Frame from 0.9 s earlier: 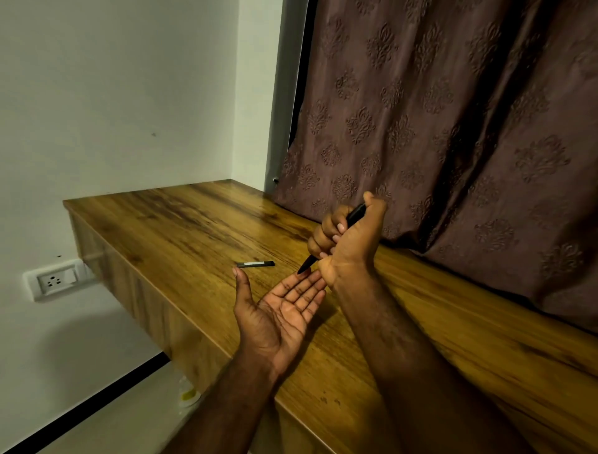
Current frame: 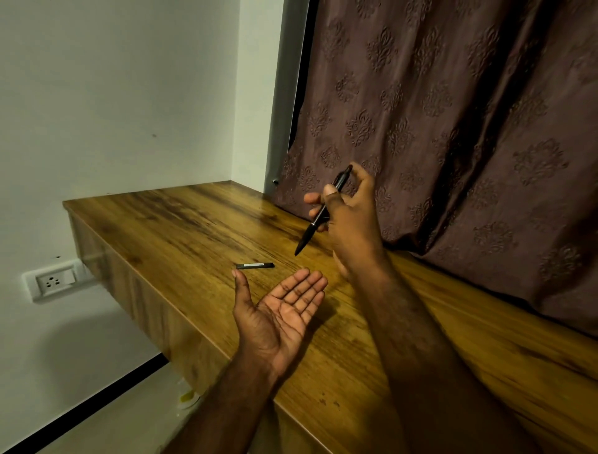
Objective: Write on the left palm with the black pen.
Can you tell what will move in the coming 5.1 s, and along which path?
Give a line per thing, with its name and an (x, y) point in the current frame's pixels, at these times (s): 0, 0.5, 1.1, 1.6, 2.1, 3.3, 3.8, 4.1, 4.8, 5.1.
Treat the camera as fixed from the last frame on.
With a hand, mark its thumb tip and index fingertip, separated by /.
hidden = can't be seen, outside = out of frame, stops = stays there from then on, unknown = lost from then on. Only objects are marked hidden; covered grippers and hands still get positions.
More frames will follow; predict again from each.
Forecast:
black pen: (323, 211) (315, 223) (313, 223) (310, 228) (309, 234) (308, 232) (308, 223) (310, 228) (315, 238) (319, 235)
left hand: (244, 267)/(310, 274) (238, 268)/(305, 273) (227, 272)/(294, 272) stops
right hand: (332, 184)/(346, 162) (321, 197)/(337, 172) (315, 205)/(336, 173) (313, 210)/(333, 182) (312, 217)/(332, 189) (311, 216)/(331, 188) (309, 207)/(329, 172) (311, 210)/(330, 178) (319, 220)/(336, 198) (322, 219)/(342, 195)

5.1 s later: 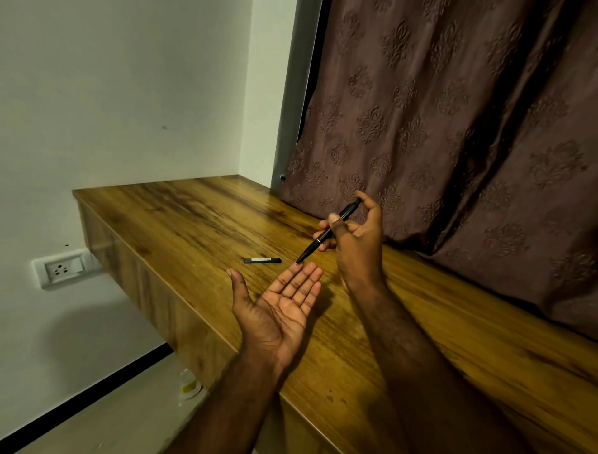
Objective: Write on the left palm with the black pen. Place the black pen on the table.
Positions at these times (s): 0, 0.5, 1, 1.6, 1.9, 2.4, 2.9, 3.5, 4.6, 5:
black pen: (329, 231) (327, 234) (331, 234) (340, 235) (343, 234) (342, 233) (334, 238) (311, 253) (267, 269) (265, 268)
left hand: (238, 265)/(303, 267) (239, 265)/(304, 268) (239, 264)/(303, 267) (239, 264)/(305, 266) (239, 264)/(304, 266) (242, 264)/(300, 266) (244, 264)/(300, 266) (278, 273)/(281, 273) (232, 267)/(234, 268) (231, 263)/(235, 264)
right hand: (333, 215)/(354, 192) (333, 216)/(352, 195) (336, 217)/(355, 195) (347, 220)/(369, 200) (350, 219)/(372, 200) (350, 218)/(374, 198) (342, 222)/(364, 200) (318, 242)/(323, 234) (285, 270)/(280, 263) (286, 270)/(282, 262)

